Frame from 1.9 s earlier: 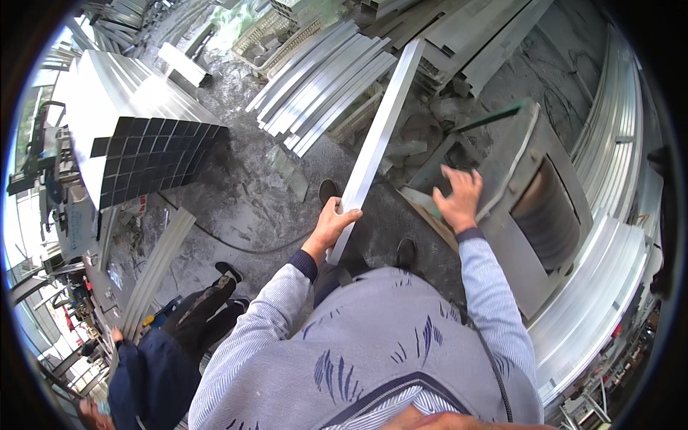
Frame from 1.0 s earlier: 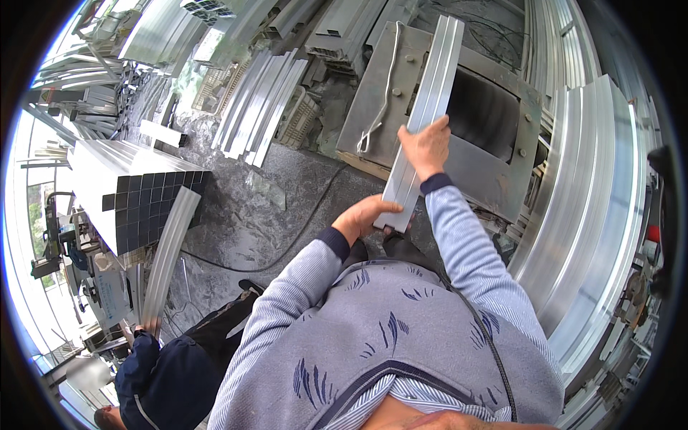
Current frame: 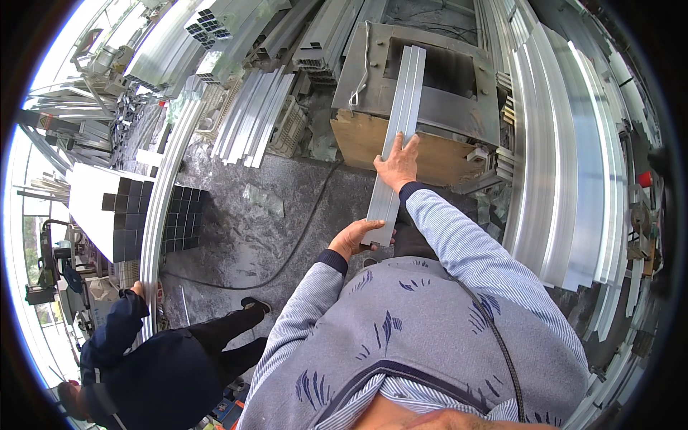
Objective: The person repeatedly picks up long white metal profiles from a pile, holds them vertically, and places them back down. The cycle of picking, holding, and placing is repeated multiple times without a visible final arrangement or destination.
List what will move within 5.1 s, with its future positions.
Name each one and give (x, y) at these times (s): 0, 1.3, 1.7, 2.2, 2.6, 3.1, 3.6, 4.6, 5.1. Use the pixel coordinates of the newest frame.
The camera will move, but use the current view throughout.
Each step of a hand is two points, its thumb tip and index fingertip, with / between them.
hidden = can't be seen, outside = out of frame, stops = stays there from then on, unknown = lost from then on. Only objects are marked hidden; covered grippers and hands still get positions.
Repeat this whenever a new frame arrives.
bundle of three silver square metal tubes: (400, 140) (407, 64) (403, 97) (397, 143) (390, 160) (407, 95) (405, 65) (395, 141) (402, 86)
left hand: (384, 222)/(389, 223) (405, 111)/(409, 119) (395, 170)/(397, 172) (384, 230)/(388, 226) (373, 250)/(378, 246) (409, 168)/(389, 162) (413, 117)/(386, 104) (388, 241)/(364, 227) (399, 175)/(376, 158)
right hand: (380, 158)/(403, 133) (392, 65)/(406, 51) (386, 109)/(400, 87) (378, 157)/(396, 132) (370, 182)/(391, 151) (405, 98)/(421, 83) (390, 67)/(401, 49) (374, 181)/(388, 153) (382, 116)/(394, 92)

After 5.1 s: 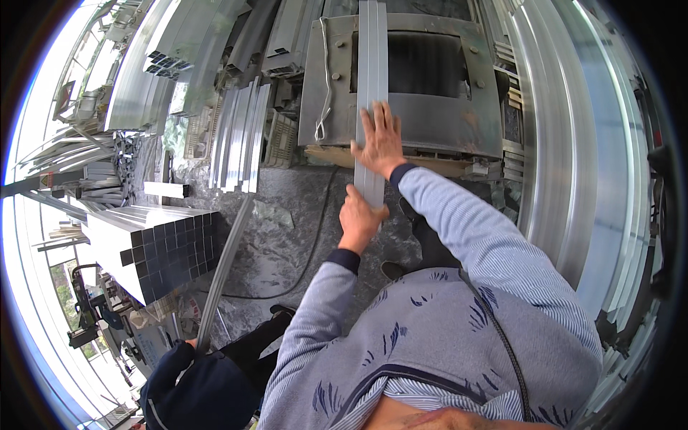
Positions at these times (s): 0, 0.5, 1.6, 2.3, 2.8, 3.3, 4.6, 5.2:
bundle of three silver square metal tubes: (372, 101) (379, 67) (375, 194) (371, 218) (373, 217) (371, 219) (378, 99) (369, 93)
left hand: (384, 208)/(357, 194) (394, 147)/(364, 134) (374, 289)/(351, 275) (348, 291)/(350, 280) (357, 296)/(359, 283) (358, 296)/(360, 283) (386, 184)/(382, 176) (381, 180)/(377, 175)
right hand: (355, 143)/(364, 111) (362, 82)/(372, 54) (354, 235)/(366, 204) (366, 243)/(363, 236) (365, 242)/(369, 237) (368, 248)/(379, 239) (363, 114)/(375, 83) (355, 113)/(364, 82)

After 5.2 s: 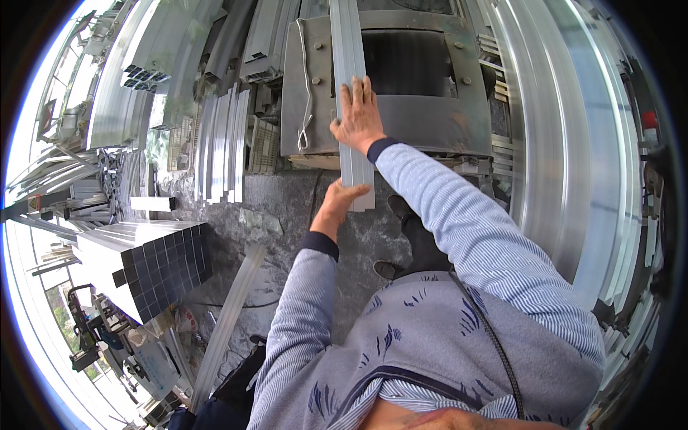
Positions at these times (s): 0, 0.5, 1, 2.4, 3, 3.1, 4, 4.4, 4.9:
bundle of three silver square metal tubes: (351, 97) (361, 166) (362, 159) (364, 176) (353, 154) (354, 140) (360, 99) (361, 158) (357, 156)
left hand: (369, 186)/(364, 180) (375, 263)/(369, 251) (374, 261)/(369, 250) (372, 272)/(366, 259) (355, 263)/(362, 250) (356, 247)/(371, 235) (378, 206)/(348, 195) (377, 263)/(349, 254) (374, 266)/(349, 257)
right hand: (338, 118)/(346, 85) (349, 204)/(355, 170) (349, 203)/(358, 168) (349, 212)/(357, 179) (339, 182)/(365, 138) (345, 159)/(369, 121) (343, 140)/(350, 105) (346, 209)/(353, 174) (342, 218)/(349, 182)

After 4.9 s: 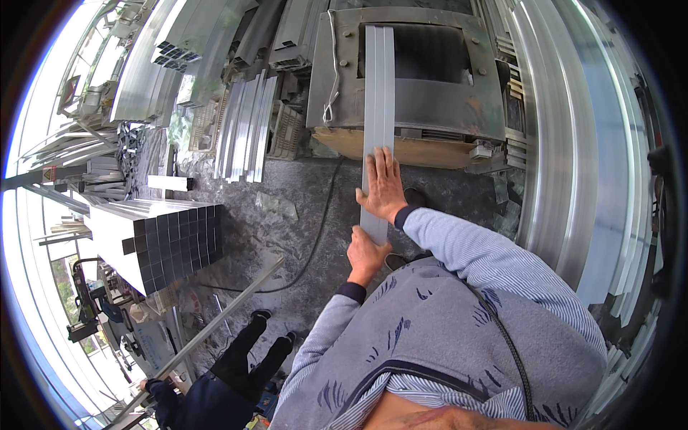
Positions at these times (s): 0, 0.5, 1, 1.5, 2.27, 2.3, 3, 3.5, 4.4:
bundle of three silver square metal tubes: (378, 133) (380, 43) (389, 83) (384, 142) (365, 200) (365, 203) (358, 124) (383, 91) (380, 147)
left hand: (387, 243)/(363, 233) (392, 113)/(363, 102) (399, 186)/(372, 173) (388, 248)/(360, 236) (355, 302)/(332, 288) (351, 305)/(329, 292) (381, 252)/(358, 237) (397, 175)/(386, 174) (383, 247)/(377, 238)
right hand: (359, 191)/(369, 156) (363, 57)/(375, 32) (371, 124)/(383, 91) (361, 192)/(376, 156) (384, 208)/(360, 185) (383, 204)/(355, 184) (340, 159)/(350, 155) (366, 89)/(399, 68) (362, 165)/(375, 138)

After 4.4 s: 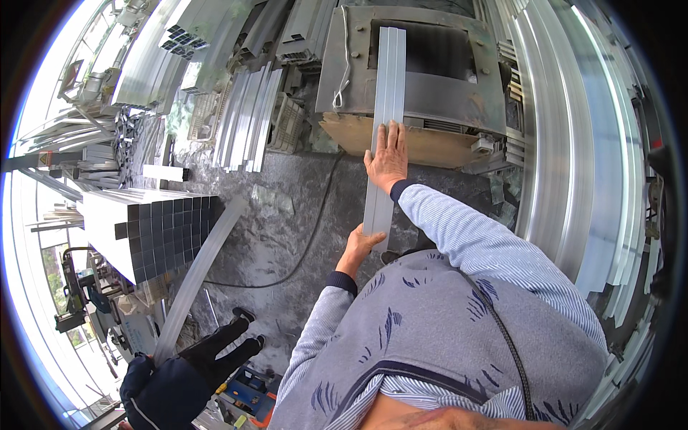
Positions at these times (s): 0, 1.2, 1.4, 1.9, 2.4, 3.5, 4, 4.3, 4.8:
bundle of three silver square metal tubes: (387, 135) (399, 83) (395, 109) (381, 151) (379, 107) (385, 127) (379, 140) (383, 74) (398, 76)
left hand: (385, 235)/(379, 226) (400, 171)/(394, 167) (393, 205)/(387, 199) (378, 254)/(373, 244) (369, 209)/(387, 203) (389, 233)/(363, 224) (386, 247)/(362, 241) (393, 168)/(366, 159) (404, 171)/(377, 159)
right hand: (368, 152)/(383, 126) (383, 88)/(400, 65) (378, 119)/(396, 94) (363, 175)/(382, 143) (372, 110)/(391, 88) (364, 165)/(374, 130) (360, 188)/(370, 152) (365, 102)/(374, 71) (380, 104)/(390, 73)

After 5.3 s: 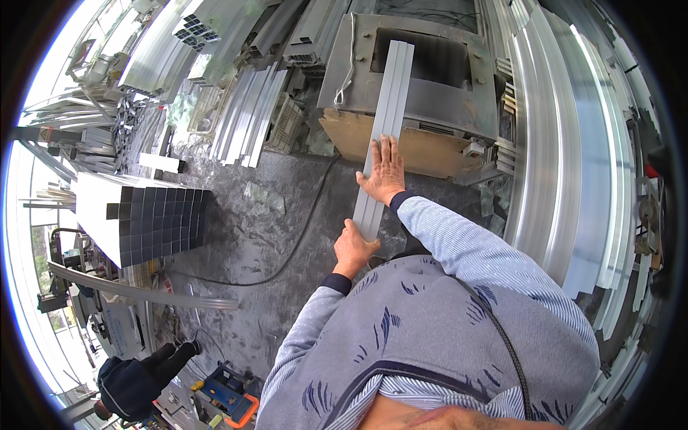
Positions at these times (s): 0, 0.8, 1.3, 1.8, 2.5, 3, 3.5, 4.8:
bundle of three silver square metal tubes: (386, 138) (373, 181) (371, 182) (369, 183) (381, 137) (391, 55) (383, 97) (394, 55)
left hand: (377, 241)/(352, 229) (349, 258)/(339, 255) (351, 258)/(352, 252) (358, 265)/(359, 260) (373, 228)/(371, 224) (391, 112)/(385, 117) (379, 182)/(375, 183) (392, 111)/(388, 116)
right hand: (361, 175)/(375, 142) (365, 205)/(362, 203) (362, 209)/(367, 207) (366, 217)/(374, 202) (359, 170)/(373, 138) (374, 67)/(385, 44) (365, 128)/(375, 98) (377, 65)/(393, 43)

